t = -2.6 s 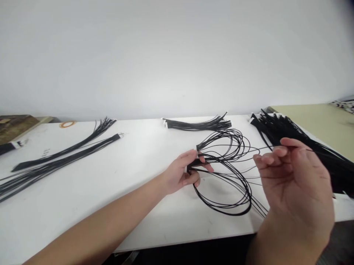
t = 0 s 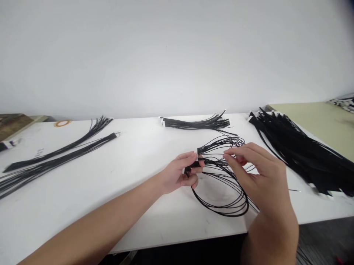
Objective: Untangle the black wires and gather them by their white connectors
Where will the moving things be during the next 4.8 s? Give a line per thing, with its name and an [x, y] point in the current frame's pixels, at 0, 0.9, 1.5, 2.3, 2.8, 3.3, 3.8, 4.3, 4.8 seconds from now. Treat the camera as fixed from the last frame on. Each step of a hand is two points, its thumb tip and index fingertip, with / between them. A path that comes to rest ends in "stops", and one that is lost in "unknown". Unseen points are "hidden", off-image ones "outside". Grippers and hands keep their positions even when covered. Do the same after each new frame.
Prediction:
looped black wire bundle with white connectors: [218, 169] [217, 173] [216, 173] [214, 155] [218, 157] [216, 156] [216, 157] [220, 163] [221, 166]
left hand: [197, 154]/[202, 166] [201, 158]/[206, 173] [199, 156]/[205, 170] [187, 144]/[196, 151] [189, 147]/[199, 154] [189, 146]/[199, 154] [189, 146]/[199, 154] [194, 150]/[203, 161] [197, 153]/[202, 165]
right hand: [229, 159]/[227, 157] [217, 160]/[213, 162] [216, 159]/[212, 160] [208, 165]/[204, 167] [202, 166]/[198, 167] [204, 163]/[200, 166] [270, 158]/[260, 152] [280, 148]/[276, 147] [297, 147]/[309, 143]

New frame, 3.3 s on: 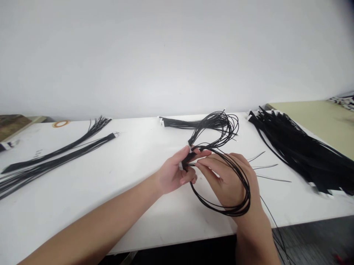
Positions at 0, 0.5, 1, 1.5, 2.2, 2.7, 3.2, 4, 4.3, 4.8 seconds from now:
looped black wire bundle with white connectors: [216, 156] [215, 157] [219, 163] [220, 166] [217, 162] [217, 162] [217, 162] [217, 164] [219, 168] [220, 174]
left hand: [188, 146]/[198, 154] [188, 146]/[198, 154] [193, 150]/[203, 161] [196, 153]/[202, 165] [198, 153]/[204, 164] [198, 154]/[204, 164] [198, 154]/[204, 163] [199, 156]/[205, 165] [201, 156]/[206, 167] [205, 162]/[209, 173]
right hand: [203, 163]/[199, 167] [270, 158]/[260, 152] [281, 148]/[276, 146] [297, 147]/[309, 143] [233, 159]/[234, 161] [233, 158]/[235, 163] [234, 159]/[236, 164] [231, 158]/[231, 160] [222, 162]/[219, 160] [218, 164]/[217, 165]

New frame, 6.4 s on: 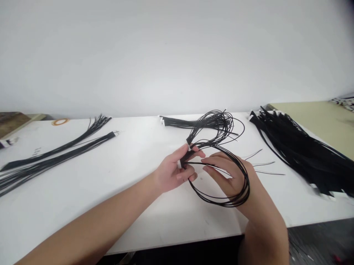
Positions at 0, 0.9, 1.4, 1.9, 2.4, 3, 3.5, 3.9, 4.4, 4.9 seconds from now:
looped black wire bundle with white connectors: [213, 153] [218, 157] [218, 156] [217, 155] [216, 153] [215, 152] [216, 156] [222, 168] [218, 163] [218, 163]
left hand: [188, 145]/[197, 151] [189, 148]/[199, 154] [189, 147]/[199, 153] [190, 147]/[201, 154] [189, 147]/[199, 152] [187, 146]/[198, 150] [191, 148]/[201, 156] [201, 157]/[207, 168] stops
right hand: [208, 167]/[201, 163] [205, 167]/[201, 174] [207, 166]/[203, 174] [207, 162]/[205, 169] [215, 163]/[225, 174] [235, 155]/[233, 153] [276, 145]/[290, 137] unknown

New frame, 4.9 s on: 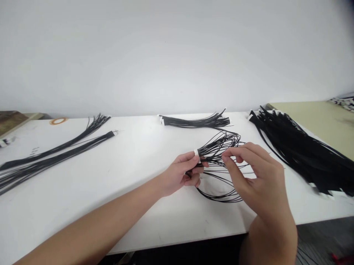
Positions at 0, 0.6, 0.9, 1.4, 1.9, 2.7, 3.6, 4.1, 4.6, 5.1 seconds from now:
looped black wire bundle with white connectors: [218, 163] [219, 168] [219, 169] [219, 169] [219, 168] [219, 170] [220, 170] [219, 166] [215, 152] [218, 156]
left hand: [200, 155]/[206, 166] [200, 157]/[208, 169] [202, 160]/[209, 171] [202, 160]/[209, 173] [201, 159]/[209, 171] [202, 160]/[209, 171] [202, 159]/[207, 170] [198, 154]/[206, 165] [188, 145]/[199, 150] [189, 147]/[203, 153]
right hand: [227, 159]/[226, 157] [221, 160]/[219, 159] [220, 162]/[216, 161] [218, 161]/[216, 163] [218, 161]/[215, 162] [218, 160]/[214, 163] [216, 159]/[212, 162] [218, 157]/[215, 151] [221, 161]/[218, 161] [206, 167]/[203, 168]

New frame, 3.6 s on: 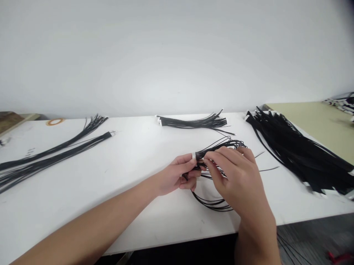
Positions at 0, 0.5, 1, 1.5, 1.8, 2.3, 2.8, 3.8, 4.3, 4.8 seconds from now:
looped black wire bundle with white connectors: [215, 170] [214, 166] [210, 152] [213, 157] [214, 157] [214, 157] [213, 156] [213, 157] [215, 164] [214, 164]
left hand: [197, 159]/[203, 170] [194, 154]/[201, 165] [184, 145]/[195, 151] [185, 148]/[199, 154] [186, 148]/[199, 152] [186, 148]/[199, 153] [186, 148]/[198, 151] [187, 148]/[201, 152] [193, 152]/[204, 158] [192, 151]/[203, 157]
right hand: [211, 159]/[207, 162] [213, 157]/[210, 151] [216, 161]/[214, 161] [202, 167]/[199, 168] [201, 167]/[199, 169] [203, 166]/[199, 167] [203, 163]/[201, 162] [204, 163]/[203, 162] [211, 166]/[214, 164] [272, 163]/[264, 164]

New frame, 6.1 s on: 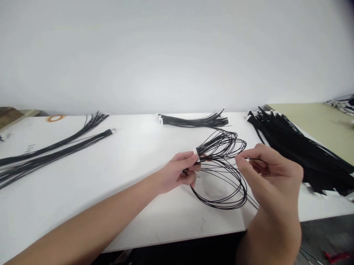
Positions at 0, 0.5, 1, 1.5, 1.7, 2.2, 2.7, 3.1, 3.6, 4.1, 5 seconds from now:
looped black wire bundle with white connectors: [218, 164] [218, 165] [217, 166] [218, 168] [218, 169] [217, 169] [217, 169] [217, 170] [215, 162] [212, 151] [213, 150]
left hand: [197, 155]/[194, 168] [199, 157]/[195, 169] [200, 157]/[204, 168] [201, 159]/[199, 170] [201, 159]/[199, 171] [201, 159]/[202, 170] [199, 158]/[199, 169] [200, 159]/[202, 170] [195, 152]/[201, 161] [186, 145]/[199, 148] [185, 144]/[198, 146]
right hand: [238, 160]/[241, 163] [236, 160]/[236, 162] [233, 160]/[233, 162] [220, 162]/[218, 161] [220, 162]/[217, 162] [219, 164]/[216, 162] [218, 161]/[214, 159] [216, 161]/[212, 162] [238, 149]/[244, 135] [226, 156]/[224, 155] [210, 168]/[207, 171]

